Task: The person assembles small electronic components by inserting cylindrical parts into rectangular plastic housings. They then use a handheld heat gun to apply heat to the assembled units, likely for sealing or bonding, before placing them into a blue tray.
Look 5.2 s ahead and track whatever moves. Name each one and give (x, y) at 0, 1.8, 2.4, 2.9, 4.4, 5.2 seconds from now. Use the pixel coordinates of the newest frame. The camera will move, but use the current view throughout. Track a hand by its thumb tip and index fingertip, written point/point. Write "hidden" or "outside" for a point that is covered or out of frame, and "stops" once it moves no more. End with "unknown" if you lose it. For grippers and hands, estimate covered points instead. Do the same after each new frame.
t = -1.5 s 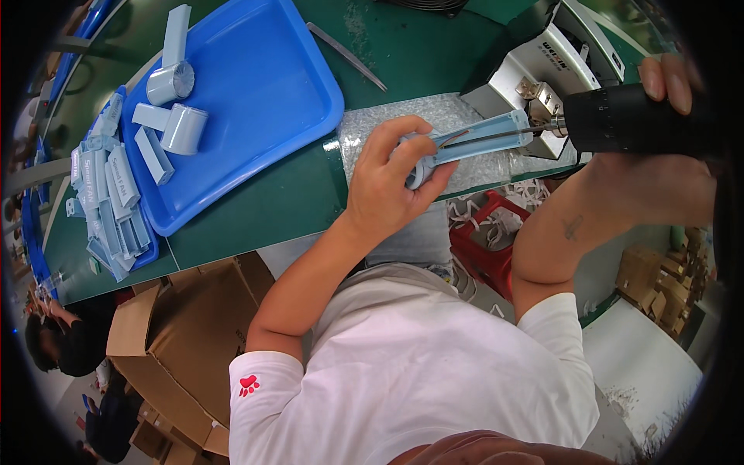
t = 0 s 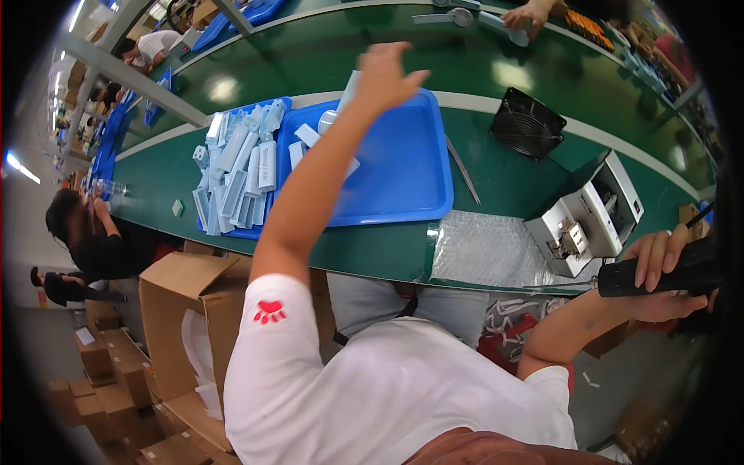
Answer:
black electric screwdriver: (653, 272) (617, 226) (597, 242) (657, 243) (619, 232) (633, 276)
light blue plastic housing with round head: (341, 107) (509, 246) (512, 248) (500, 226) (511, 244) (499, 237)
left hand: (420, 74)/(400, 46) (498, 260)/(497, 235) (502, 262)/(498, 238) (493, 246)/(487, 223) (497, 257)/(496, 233) (491, 253)/(486, 226)
right hand: (694, 312)/(703, 206) (709, 270)/(682, 176) (689, 288)/(653, 214) (719, 245)/(707, 196) (707, 259)/(681, 180) (714, 283)/(696, 234)

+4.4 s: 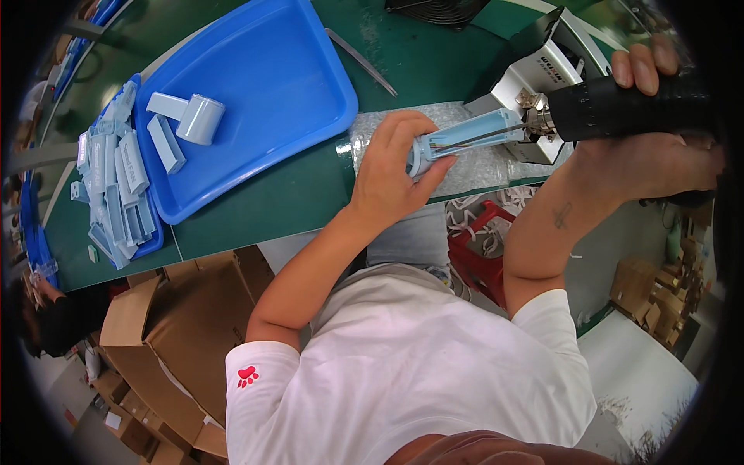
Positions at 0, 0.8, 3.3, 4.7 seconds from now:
black electric screwdriver: (614, 107) (654, 170) hidden (609, 130)
light blue plastic housing with round head: (458, 138) (440, 132) (454, 143) (463, 152)
left hand: (443, 159)/(434, 128) (434, 156)/(417, 122) (441, 162)/(426, 152) (446, 168)/(427, 156)

